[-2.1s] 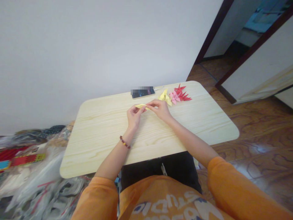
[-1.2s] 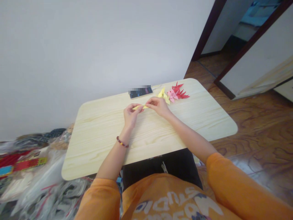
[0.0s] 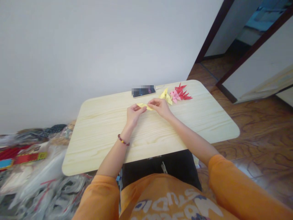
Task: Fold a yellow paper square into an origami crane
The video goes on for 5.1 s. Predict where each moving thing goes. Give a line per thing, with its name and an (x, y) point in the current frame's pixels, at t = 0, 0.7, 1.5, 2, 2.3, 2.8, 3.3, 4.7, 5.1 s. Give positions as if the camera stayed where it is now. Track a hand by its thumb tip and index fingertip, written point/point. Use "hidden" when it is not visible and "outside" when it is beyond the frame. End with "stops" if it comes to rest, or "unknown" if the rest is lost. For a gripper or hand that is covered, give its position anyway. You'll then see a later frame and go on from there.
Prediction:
left hand: (148, 107)/(145, 106) (148, 108)/(145, 104) (147, 106)/(146, 100) (147, 106)/(145, 105) (147, 106)/(144, 103) (147, 106)/(146, 104) (147, 106)/(144, 105) (144, 106)/(143, 108) (145, 107)/(143, 108)
right hand: (147, 105)/(147, 106) (149, 106)/(147, 107) (149, 105)/(148, 104) (147, 107)/(149, 105) (148, 105)/(148, 103) (147, 105)/(149, 104) (146, 105)/(147, 105) (145, 110)/(144, 110) (146, 112)/(143, 113)

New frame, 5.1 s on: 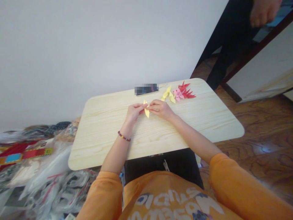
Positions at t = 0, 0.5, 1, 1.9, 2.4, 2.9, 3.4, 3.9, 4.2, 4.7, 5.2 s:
partly folded yellow paper: (146, 109) (149, 107) (149, 106) (148, 107) (148, 106) (149, 106) (150, 106) (150, 104) stops
left hand: (148, 105)/(146, 106) (149, 103)/(148, 104) (149, 104)/(146, 104) (149, 103)/(146, 105) (150, 104)/(147, 106) (150, 105)/(145, 104) (149, 102)/(150, 105) (150, 104)/(148, 104) stops
right hand: (149, 110)/(146, 111) (148, 105)/(150, 105) (149, 104)/(150, 103) (147, 110)/(150, 107) (147, 109)/(151, 106) (148, 109)/(151, 104) (148, 106)/(153, 106) (150, 103)/(151, 102) (151, 102)/(152, 104) (150, 103)/(149, 102) (150, 102)/(150, 102)

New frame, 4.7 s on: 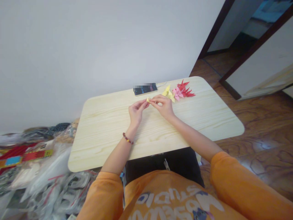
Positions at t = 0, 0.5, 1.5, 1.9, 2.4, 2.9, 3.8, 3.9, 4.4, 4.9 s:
left hand: (147, 102)/(147, 100) (149, 103)/(146, 102) (146, 102)/(142, 101) (144, 101)/(142, 100) (146, 102)/(144, 98) (148, 103)/(146, 99) (152, 105)/(150, 100) stops
right hand: (149, 102)/(148, 101) (149, 101)/(149, 102) (148, 106)/(146, 106) (146, 108)/(146, 103) (148, 106)/(148, 101) (148, 106)/(149, 102) (150, 103)/(152, 102) stops

